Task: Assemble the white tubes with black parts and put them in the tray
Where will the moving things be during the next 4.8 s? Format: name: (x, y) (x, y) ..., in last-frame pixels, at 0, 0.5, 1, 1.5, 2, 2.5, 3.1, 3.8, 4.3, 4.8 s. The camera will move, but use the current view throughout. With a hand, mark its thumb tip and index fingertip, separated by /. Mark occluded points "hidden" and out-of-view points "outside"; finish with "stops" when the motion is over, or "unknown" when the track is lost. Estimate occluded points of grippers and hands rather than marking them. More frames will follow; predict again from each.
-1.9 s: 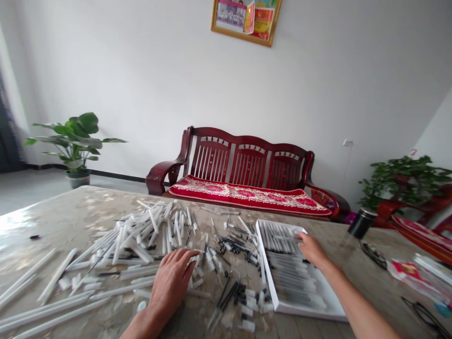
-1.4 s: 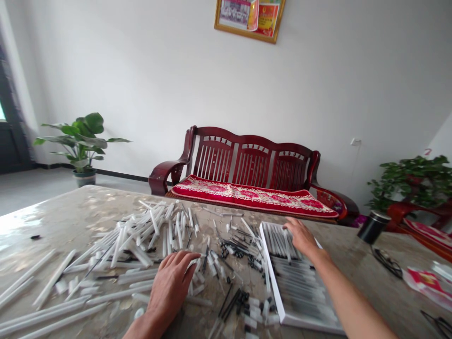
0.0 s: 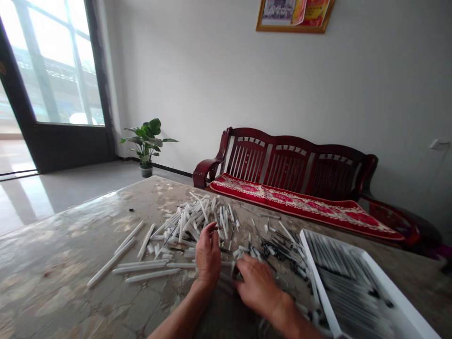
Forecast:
white translucent pen tube: hidden hidden (245, 247) (241, 244) (236, 241) (247, 246) (254, 253) (256, 257) (249, 248) (240, 243)
thin black pen refill: hidden hidden hidden hidden hidden (268, 268) (290, 248) (266, 256) hidden hidden
left hand: (215, 231)/(217, 224) (242, 246)/(247, 252) (248, 250)/(249, 250) (241, 241)/(242, 242) (238, 237)/(238, 237) (245, 251)/(248, 250) (247, 259)/(250, 259) (252, 261)/(257, 254) (246, 241)/(246, 245) (238, 242)/(239, 241)
right hand: (239, 282)/(235, 275) (253, 252)/(253, 254) (271, 261)/(268, 259) (272, 310)/(264, 305) (271, 297)/(261, 294) (274, 271)/(266, 271) (296, 247)/(292, 248) (266, 256)/(266, 258) (267, 256)/(266, 252) (276, 269)/(268, 266)

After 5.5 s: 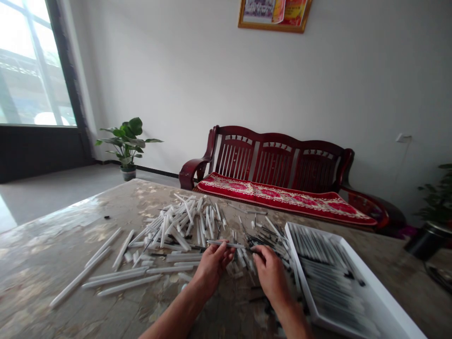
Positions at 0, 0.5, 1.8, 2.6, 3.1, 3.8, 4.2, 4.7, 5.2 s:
white translucent pen tube: (228, 244) (228, 246) (228, 248) (230, 249) (230, 249) (231, 249) (231, 250) (234, 251) (241, 253)
left hand: (225, 244)/(226, 242) (229, 246)/(230, 245) (235, 246)/(230, 247) (235, 249)/(232, 250) (234, 246)/(230, 249) (236, 249)/(231, 250) (235, 249)/(231, 250) (237, 252)/(233, 251) (241, 250)/(249, 264)
right hand: (257, 255)/(251, 252) (252, 253)/(253, 247) (253, 254)/(252, 247) (254, 251)/(248, 245) (249, 254)/(246, 251) (249, 253)/(247, 264) (247, 255)/(248, 268) (251, 249)/(252, 271) (263, 248)/(272, 270)

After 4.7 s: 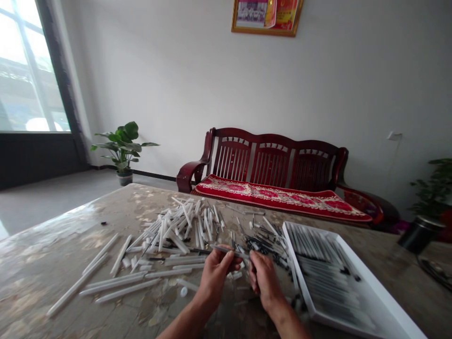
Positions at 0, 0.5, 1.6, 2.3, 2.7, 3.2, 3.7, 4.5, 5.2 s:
white translucent pen tube: (232, 251) (239, 253) (215, 244) (214, 244) (222, 248) (228, 249) (225, 249) (229, 246) (299, 225)
translucent pen cap: hidden hidden hidden hidden (257, 247) (247, 251) (243, 252) (246, 246) hidden
left hand: (235, 252)/(231, 252) (239, 250)/(247, 264) (217, 238)/(213, 245) (219, 240)/(216, 245) (228, 244)/(224, 246) (231, 246)/(227, 248) (232, 248)/(228, 249) (230, 245)/(228, 247) (234, 251)/(232, 247)
right hand: (249, 249)/(250, 270) (261, 248)/(270, 269) (244, 263)/(235, 258) (244, 271)/(239, 270) (255, 247)/(256, 244) (248, 251)/(251, 248) (247, 251)/(246, 251) (242, 252)/(241, 247) (296, 222)/(296, 227)

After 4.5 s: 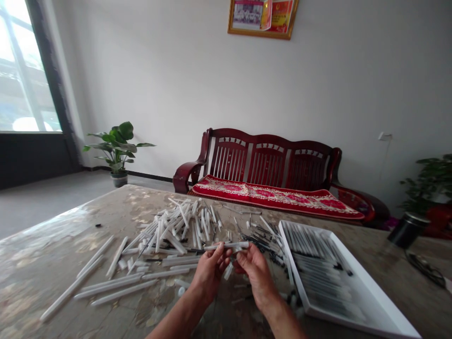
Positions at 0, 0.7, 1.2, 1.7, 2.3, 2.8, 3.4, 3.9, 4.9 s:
white translucent pen tube: (226, 246) (293, 223) (311, 258) hidden hidden hidden hidden hidden hidden
white translucent pen tube: hidden hidden hidden hidden hidden hidden hidden (203, 242) (224, 247)
thin black pen refill: hidden hidden hidden hidden hidden hidden hidden (229, 253) (248, 237)
left hand: (227, 245)/(224, 246) (230, 251)/(228, 247) (230, 250)/(227, 247) (223, 243)/(220, 243) (200, 245)/(206, 240) (203, 264)/(205, 262) (215, 250)/(217, 251) (210, 236)/(210, 235) (223, 250)/(226, 248)
right hand: (238, 251)/(237, 247) (290, 220)/(291, 225) (315, 255)/(325, 260) unknown

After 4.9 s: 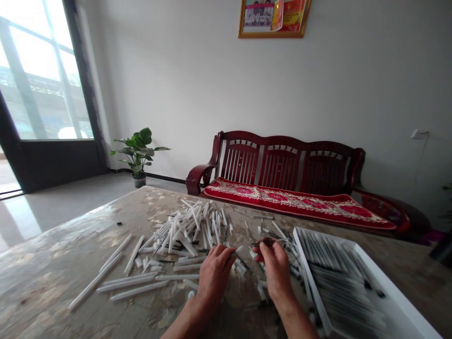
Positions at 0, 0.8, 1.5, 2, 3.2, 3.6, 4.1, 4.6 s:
thin black pen refill: (260, 243) (258, 244) (249, 251) hidden hidden hidden hidden hidden
left hand: (235, 255)/(238, 253) (237, 259)/(241, 255) (239, 260)/(243, 254) (234, 246)/(236, 249) (242, 251)/(238, 257) (242, 250)/(238, 257) (245, 255)/(242, 258) (245, 254)/(240, 258)
right hand: (260, 241)/(260, 242) (254, 246)/(253, 246) (245, 252)/(244, 253) (244, 252)/(242, 250) (278, 301)/(271, 302) (264, 266)/(261, 266) (261, 267)/(258, 259) (263, 268)/(258, 261)

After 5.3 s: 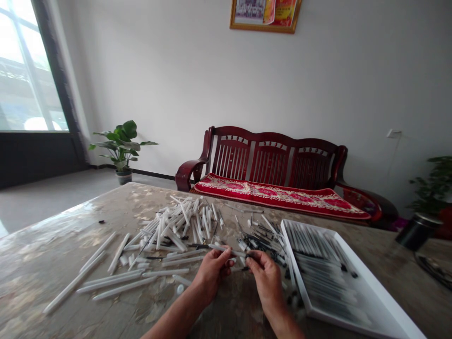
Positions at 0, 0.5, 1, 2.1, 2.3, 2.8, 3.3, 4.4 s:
left hand: (234, 248)/(231, 251) (236, 252)/(231, 254) (236, 252)/(232, 255) (237, 252)/(232, 258) (237, 252)/(232, 257) (236, 251)/(232, 256) (236, 252)/(233, 257) (240, 257)/(238, 266)
right hand: (247, 256)/(247, 255) (249, 256)/(248, 268) (249, 257)/(247, 271) (249, 256)/(248, 272) (249, 256)/(247, 272) (247, 257)/(247, 275) (248, 255)/(247, 280) (281, 247)/(274, 242)

